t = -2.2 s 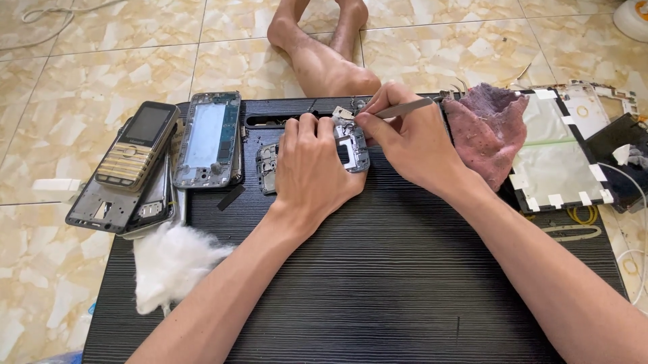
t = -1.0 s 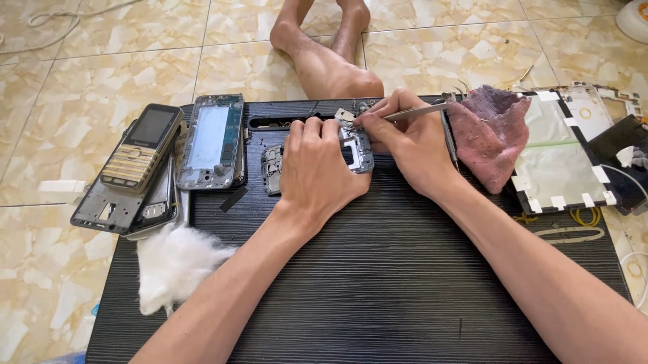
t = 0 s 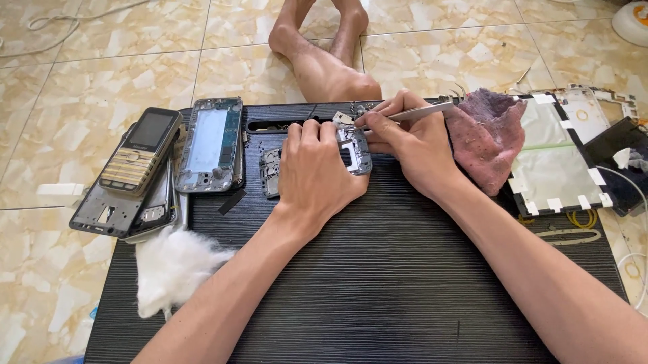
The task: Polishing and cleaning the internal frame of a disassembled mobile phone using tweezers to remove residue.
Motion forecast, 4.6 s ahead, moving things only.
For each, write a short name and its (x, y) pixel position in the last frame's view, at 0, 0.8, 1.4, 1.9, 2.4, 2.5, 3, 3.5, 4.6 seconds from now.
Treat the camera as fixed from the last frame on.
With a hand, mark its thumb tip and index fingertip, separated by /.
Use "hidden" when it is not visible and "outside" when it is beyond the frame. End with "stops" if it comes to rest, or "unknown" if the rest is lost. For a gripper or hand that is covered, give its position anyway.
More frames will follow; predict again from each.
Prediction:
metal tweezers: (407, 115) (401, 115) (396, 114) (405, 118) (396, 111) (397, 110) (404, 115) (399, 113) (398, 104)
right hand: (372, 115)/(384, 119) (364, 120)/(375, 123) (360, 123)/(372, 123) (365, 120)/(380, 125) (360, 124)/(373, 123) (359, 125)/(372, 123) (365, 119)/(378, 123) (359, 122)/(373, 123) (364, 117)/(372, 117)

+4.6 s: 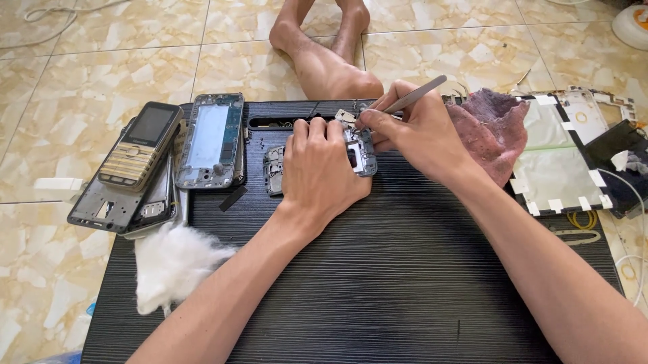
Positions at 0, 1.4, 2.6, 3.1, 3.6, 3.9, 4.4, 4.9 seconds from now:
metal tweezers: (403, 102) (411, 113) (412, 113) (410, 112) (403, 111) (412, 114) (410, 114) (401, 113)
left hand: (358, 164)/(338, 135) (363, 167)/(339, 135) (366, 169)/(338, 133) (364, 168)/(340, 135) (368, 173)/(341, 136) stops
right hand: (368, 114)/(377, 114) (369, 118)/(382, 122) (370, 118)/(383, 122) (367, 118)/(383, 123) (363, 122)/(378, 124) (368, 117)/(384, 124) (371, 118)/(384, 125) (364, 123)/(378, 126)

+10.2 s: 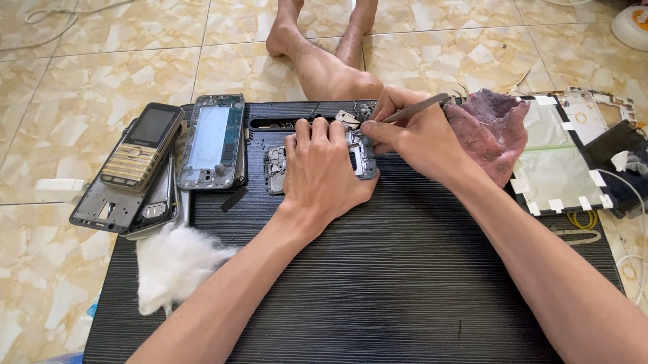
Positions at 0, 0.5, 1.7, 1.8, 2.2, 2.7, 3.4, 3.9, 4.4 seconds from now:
metal tweezers: (404, 113) (411, 119) (404, 110) (405, 111) (407, 111) (411, 114) (403, 115) (415, 113) (403, 129)

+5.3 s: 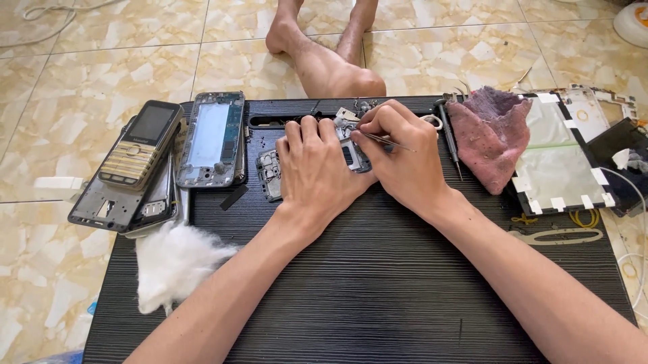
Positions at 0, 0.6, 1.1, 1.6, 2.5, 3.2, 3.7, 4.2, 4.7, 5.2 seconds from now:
metal tweezers: (383, 141) (387, 130) (398, 127) (393, 138) (409, 138) (404, 142) (405, 139) (399, 139) (400, 136) (405, 127)
grey phone internal frame: (343, 157) (343, 157) (345, 157) (344, 157) (344, 158) (342, 159) (342, 156) (345, 158) (345, 152) (340, 179)
left hand: (372, 160)/(332, 134) (376, 163)/(332, 136) (379, 162)/(335, 137) (379, 162)/(335, 135) (378, 162)/(336, 132) (373, 160)/(338, 129) (373, 155)/(337, 125) (375, 163)/(336, 131) (372, 173)/(335, 135) (354, 153)/(360, 135)
right hand: (354, 129)/(366, 134) (356, 127)/(369, 132) (363, 121)/(376, 125) (361, 131)/(375, 136) (372, 133)/(372, 133) (366, 136)/(380, 140) (367, 131)/(383, 137) (366, 134)/(380, 135) (367, 133)/(370, 128) (362, 127)/(375, 127)

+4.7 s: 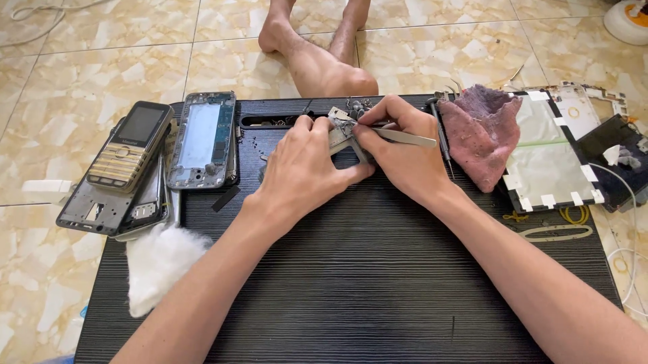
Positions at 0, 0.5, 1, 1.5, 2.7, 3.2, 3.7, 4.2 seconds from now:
grey phone internal frame: (339, 151) (333, 177) (331, 178) (328, 182) (322, 180) stops
left hand: (365, 172)/(329, 134) (347, 151)/(354, 133) (346, 152)/(353, 129) (344, 160)/(349, 137) (336, 160)/(340, 128) (336, 160)/(342, 129) (337, 160)/(343, 129) (336, 163)/(346, 135)
right hand: (361, 131)/(363, 126) (355, 126)/(368, 126) (354, 128)/(367, 128) (352, 140)/(365, 137) (348, 134)/(364, 133) (347, 135)/(362, 136) (346, 133)/(363, 134) (343, 141)/(360, 140)

